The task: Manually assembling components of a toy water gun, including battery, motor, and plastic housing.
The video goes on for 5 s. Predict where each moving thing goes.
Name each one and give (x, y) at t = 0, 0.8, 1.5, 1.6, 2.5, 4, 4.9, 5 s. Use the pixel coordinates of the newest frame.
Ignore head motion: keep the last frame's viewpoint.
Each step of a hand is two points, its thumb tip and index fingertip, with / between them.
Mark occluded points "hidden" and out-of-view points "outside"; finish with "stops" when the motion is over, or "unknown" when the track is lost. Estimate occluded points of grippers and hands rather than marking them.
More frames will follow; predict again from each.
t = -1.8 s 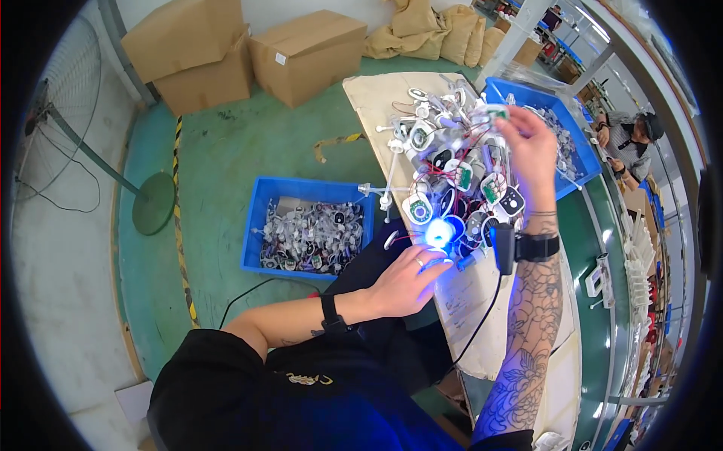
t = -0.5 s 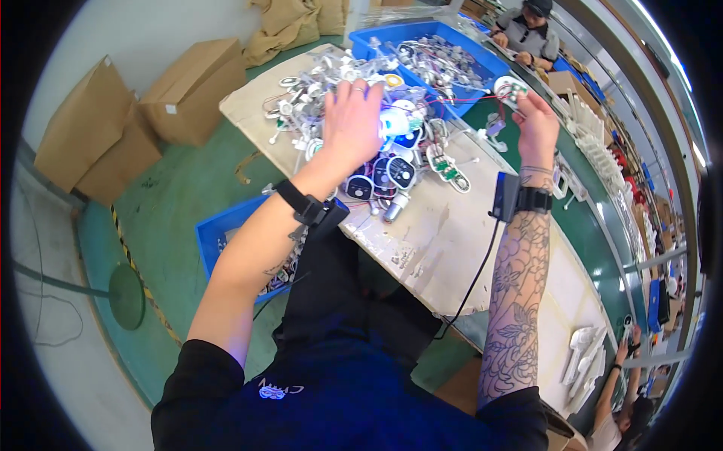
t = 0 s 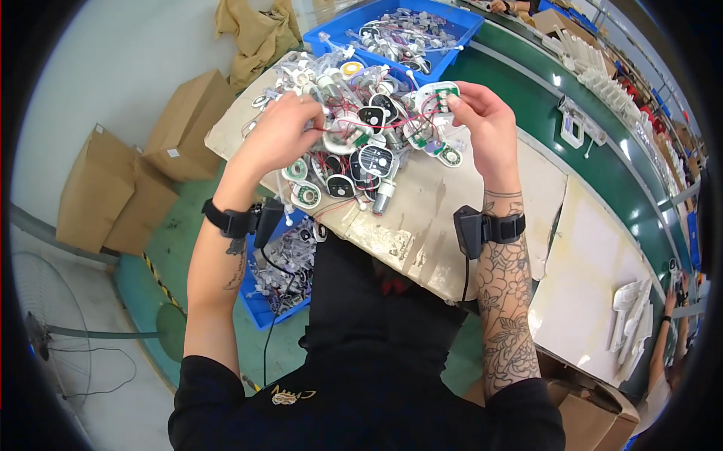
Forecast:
wired pump and circuit board assembly: (435, 104) (406, 111) (431, 143) stops
wired pump assembly with purple battery: (348, 138) (335, 163) (328, 176) (333, 179) (472, 151) (543, 267) (539, 252) (528, 246)
white plastic water gun housing half: (624, 307) (624, 307) (624, 307) (624, 307) (624, 307) (629, 303) (573, 268) (572, 273)
left hand: (316, 134)/(313, 126) (308, 149)/(316, 147) (303, 172)/(307, 169) (303, 176)/(309, 171) (308, 140)/(309, 129) (495, 292)/(517, 285) (510, 282)/(524, 256) (511, 252)/(516, 238)
right hand: (452, 97)/(450, 86) (415, 97)/(411, 95) (349, 185)/(346, 182) (349, 180)/(348, 181) (487, 108)/(472, 103) (602, 324)/(618, 319) (543, 278)/(547, 272) (541, 286)/(546, 281)

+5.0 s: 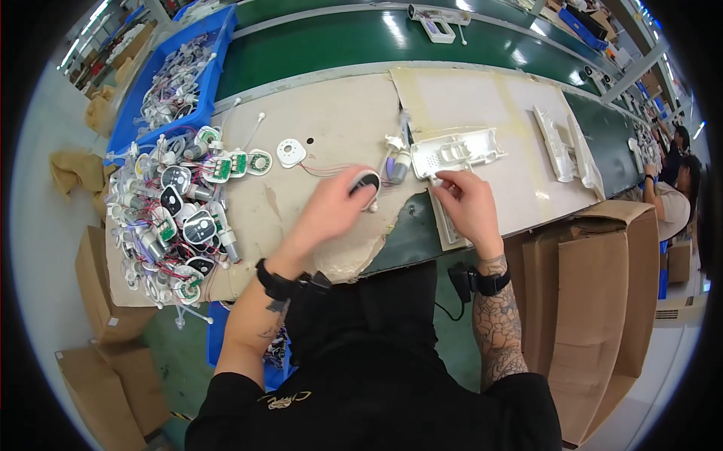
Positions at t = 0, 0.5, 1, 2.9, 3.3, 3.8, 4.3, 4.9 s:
wired pump assembly with purple battery: (386, 171) (337, 87) (383, 19) (335, 138) (336, 129) (340, 117) (333, 135) (342, 111)
white plastic water gun housing half: (452, 158) (375, 194) (358, 204) (358, 204) (358, 204) (358, 204) (358, 204) (350, 197)
left hand: (372, 191)/(370, 174) (320, 44)/(338, 59) outside (282, 121)/(309, 122) (281, 127)/(300, 122) (285, 122)/(301, 120) (283, 125)/(305, 134) (315, 78)/(336, 95)
right hand: (434, 191)/(436, 182) (362, 210)/(360, 191) (316, 97)/(328, 84) (351, 148)/(340, 130) (353, 137)/(344, 119) (352, 128)/(346, 108) (386, 181)/(370, 139) (357, 240)/(367, 196)

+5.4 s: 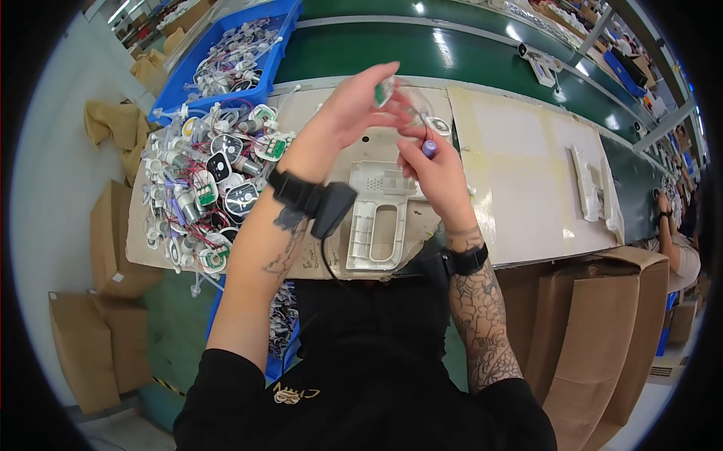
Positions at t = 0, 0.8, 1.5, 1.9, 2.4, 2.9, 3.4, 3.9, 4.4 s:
wired pump assembly with purple battery: (413, 113) (379, 158) stops
white plastic water gun housing half: (382, 201) (382, 201) (380, 197) (381, 194) (381, 194) (387, 196) (381, 219) (383, 223) (387, 223)
left hand: (390, 64)/(403, 88) (322, 158)/(344, 166) (337, 175)/(342, 170) (322, 161)/(337, 166) (334, 168)/(336, 170) (339, 168)/(340, 169) (366, 245)/(356, 226) (366, 246)/(365, 222) (366, 244)/(367, 219)
right hand: (397, 144)/(400, 137) (359, 238)/(358, 225) (361, 238)/(360, 223) (360, 238)/(360, 224) (368, 239)/(369, 226) (359, 281)/(353, 273) (377, 206)/(364, 203) (371, 204)/(364, 203) (375, 209)/(369, 207)

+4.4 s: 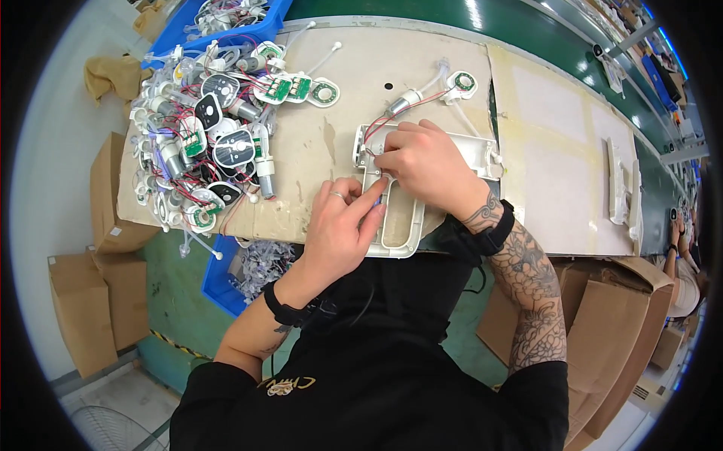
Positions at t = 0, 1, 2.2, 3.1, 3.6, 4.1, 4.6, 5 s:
white plastic water gun housing half: (404, 186) (416, 171) (419, 179) (425, 169) (422, 166) (423, 167) (425, 184) (425, 184)
left hand: (380, 210)/(383, 181) (383, 210)/(387, 183) (369, 195)/(364, 166) (418, 192)/(426, 170) (417, 192)/(419, 168) (417, 190)/(416, 169) (417, 169)/(415, 152) (398, 102)/(391, 75)
right hand: (393, 170)/(386, 166) (462, 89)/(450, 70) (486, 74)/(483, 64) (470, 161)/(467, 159) (470, 165)/(456, 166) (466, 162)/(457, 169) (451, 93)/(445, 77) (450, 59)/(444, 46)

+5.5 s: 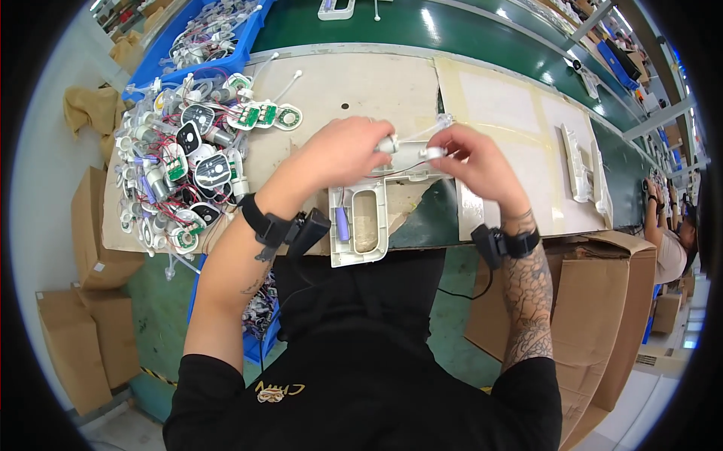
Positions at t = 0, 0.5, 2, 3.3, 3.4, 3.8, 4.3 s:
wired pump assembly with purple battery: (384, 147) (377, 164) (358, 166) (359, 172) (359, 173) (355, 171) (362, 172)
left hand: (382, 157)/(387, 134) (363, 170)/(372, 151) (425, 167)/(436, 152) (429, 176)/(435, 167) (430, 177)/(435, 169) (426, 176)/(435, 167) (332, 181)/(326, 151)
right hand: (435, 162)/(433, 149) (422, 182)/(420, 169) (452, 158)/(445, 149) (450, 172)/(446, 156) (449, 175)/(446, 159) (443, 182)/(443, 161) (422, 217)/(428, 189)

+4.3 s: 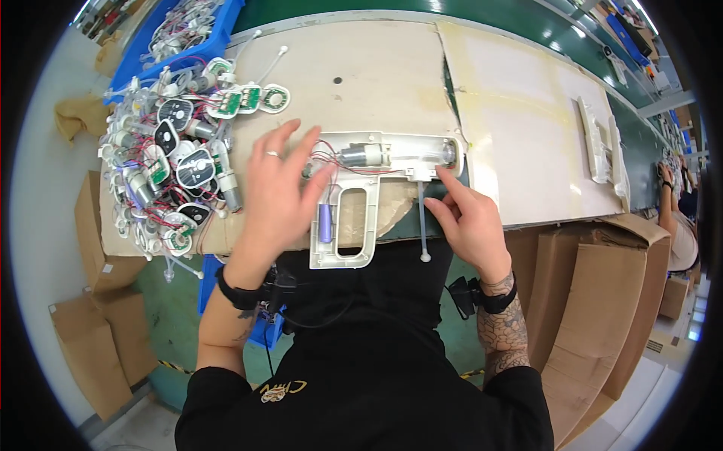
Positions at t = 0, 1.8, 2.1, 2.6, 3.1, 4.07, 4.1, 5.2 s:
wired pump assembly with purple battery: (359, 156) (367, 98) (350, 27) outside outside stops
white plastic water gun housing half: (364, 178) (379, 117) (363, 40) outside outside stops
white plastic water gun housing half: (594, 141) (594, 141) (594, 141) (594, 141) (594, 141) (496, 126) (488, 125) (400, 149)
wired pump assembly with purple battery: hidden (172, 114) (172, 114) (172, 114) (172, 114) (172, 114) (172, 114) (164, 30)
left hand: (326, 169)/(316, 135) (362, 204)/(373, 209) (322, 188)/(321, 168) (339, 197)/(337, 189) (342, 198)/(339, 193) (346, 221)/(346, 214) (343, 225)/(343, 216) outside
right hand: (430, 203)/(437, 171) (406, 216)/(403, 194) (399, 116)/(400, 104) (354, 7)/(353, 6) (378, 20)/(379, 7) (516, 132)/(520, 114) (510, 131)/(515, 114) (424, 178)/(429, 149)

